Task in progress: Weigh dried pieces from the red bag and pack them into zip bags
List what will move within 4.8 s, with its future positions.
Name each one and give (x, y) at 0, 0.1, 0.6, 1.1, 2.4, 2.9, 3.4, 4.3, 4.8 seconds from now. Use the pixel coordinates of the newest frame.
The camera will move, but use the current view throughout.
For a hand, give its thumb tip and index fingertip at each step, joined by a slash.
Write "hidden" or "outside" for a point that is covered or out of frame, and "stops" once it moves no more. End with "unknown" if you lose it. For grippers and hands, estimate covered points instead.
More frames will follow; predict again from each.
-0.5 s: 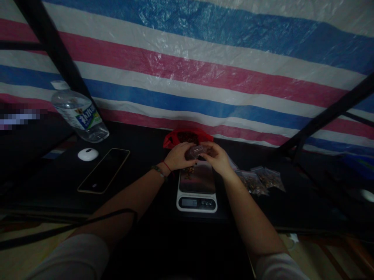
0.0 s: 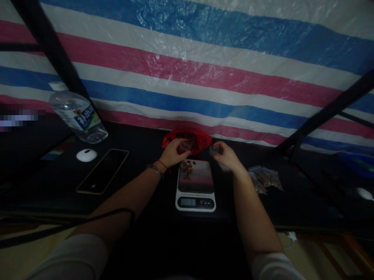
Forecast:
bunch of brown dried pieces: (187, 169) (187, 169) (187, 169) (187, 170) (193, 158) (181, 145) hidden hidden hidden
left hand: (189, 152)/(188, 142) (187, 150)/(186, 140) (184, 147)/(183, 139) (185, 148)/(184, 141) (187, 160)/(189, 149) (189, 154)/(187, 141) (188, 152)/(187, 143) (184, 148)/(184, 140) (184, 148)/(185, 140)
right hand: (214, 155)/(212, 146) (214, 157)/(213, 150) (196, 158)/(191, 157) (184, 177)/(180, 170) (193, 161)/(189, 161) (182, 147)/(178, 143) (184, 148)/(178, 144) (189, 164)/(185, 165) (199, 183)/(195, 184)

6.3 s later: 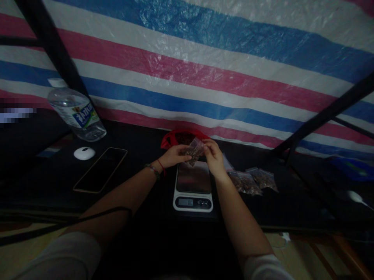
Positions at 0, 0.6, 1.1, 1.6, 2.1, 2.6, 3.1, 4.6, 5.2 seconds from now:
small clear zip bag of dried pieces: (195, 151) (195, 154) (192, 159) (192, 160) (191, 162) (195, 158) (233, 144) (241, 163) (241, 163)
small clear plastic cup: (210, 155) (210, 155) (210, 155) (210, 155) (210, 155) (210, 155) (210, 155) (212, 155) (186, 142)
left hand: (192, 158)/(194, 149) (193, 158)/(194, 155) (191, 149)/(190, 151) (191, 151)/(190, 151) (192, 152)/(191, 153) (188, 149)/(186, 150) (184, 146)/(185, 144) (184, 152)/(186, 152) (186, 154)/(190, 156)
right hand: (206, 146)/(202, 148) (201, 148)/(200, 150) (199, 150)/(197, 152) (196, 151)/(195, 152) (194, 153)/(192, 154) (202, 148)/(198, 150) (238, 141)/(239, 142) (210, 156)/(210, 147) (185, 143)/(185, 135)

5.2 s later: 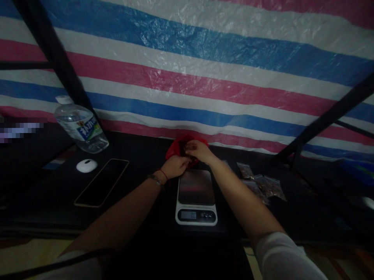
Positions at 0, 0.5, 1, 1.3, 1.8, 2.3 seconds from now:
left hand: (188, 164)/(192, 164) (187, 157)/(183, 156) (189, 158)/(188, 156) (187, 156)/(189, 151) (188, 154)/(188, 147) (186, 154)/(192, 144)
right hand: (187, 152)/(186, 144) (198, 151)/(194, 149) (192, 156)/(189, 157) (191, 158)/(187, 154) (189, 159)/(186, 151) (189, 159)/(183, 152)

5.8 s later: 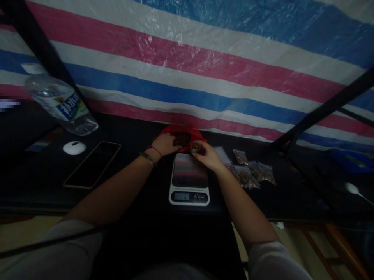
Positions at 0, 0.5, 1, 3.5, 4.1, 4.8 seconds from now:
small clear plastic cup: (197, 149) (198, 145) (198, 145) (182, 138) (183, 137) (184, 136)
left hand: (181, 146)/(174, 142) (181, 144)/(179, 141) (177, 138)/(177, 136) (169, 129)/(172, 130) (172, 130)/(177, 131) (166, 129)/(169, 128)
right hand: (194, 153)/(192, 142) (196, 151)/(196, 138) (196, 150)/(197, 138) (179, 144)/(176, 141) (175, 142)/(173, 137) (181, 141)/(180, 134)

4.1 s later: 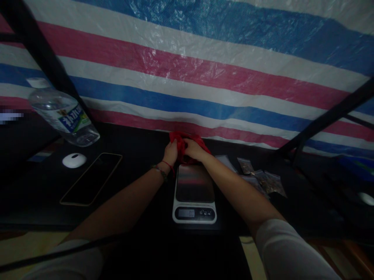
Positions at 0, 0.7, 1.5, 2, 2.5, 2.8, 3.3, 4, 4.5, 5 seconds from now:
small clear plastic cup: (186, 146) (187, 145) (193, 146) (193, 168) stops
left hand: (176, 139)/(181, 140) (169, 139)/(172, 137) (172, 142)/(172, 134) (185, 154)/(184, 156) (187, 157)/(186, 152) (185, 155)/(185, 153) (186, 157)/(186, 155) (185, 155)/(186, 152) (185, 155)/(185, 154) (184, 150)/(184, 151)
right hand: (179, 152)/(177, 146) (184, 150)/(183, 143) (192, 151)/(192, 143) (195, 176)/(191, 165) (192, 151)/(186, 151) (188, 155)/(185, 153) (190, 154)/(187, 154) (190, 156)/(188, 154) (189, 155)/(185, 153) (190, 151)/(186, 151)

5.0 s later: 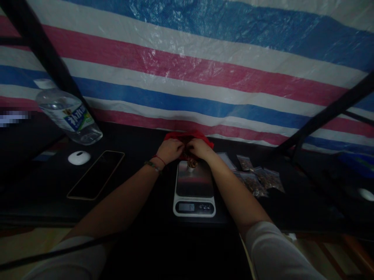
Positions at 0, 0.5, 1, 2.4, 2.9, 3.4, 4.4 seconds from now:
bunch of brown dried pieces: hidden (201, 158) (199, 168) (199, 172) stops
left hand: (184, 147)/(184, 149) (192, 172)/(196, 157) (191, 173)/(189, 165) (184, 151)/(183, 150) (184, 149)/(185, 149) (184, 146)/(187, 145) (186, 149)/(186, 145)
right hand: (190, 149)/(186, 149) (201, 156)/(196, 155) (199, 174)/(195, 168) (193, 152)/(189, 151) (192, 149)/(188, 149) (185, 148)/(181, 145) (199, 155)/(195, 154)

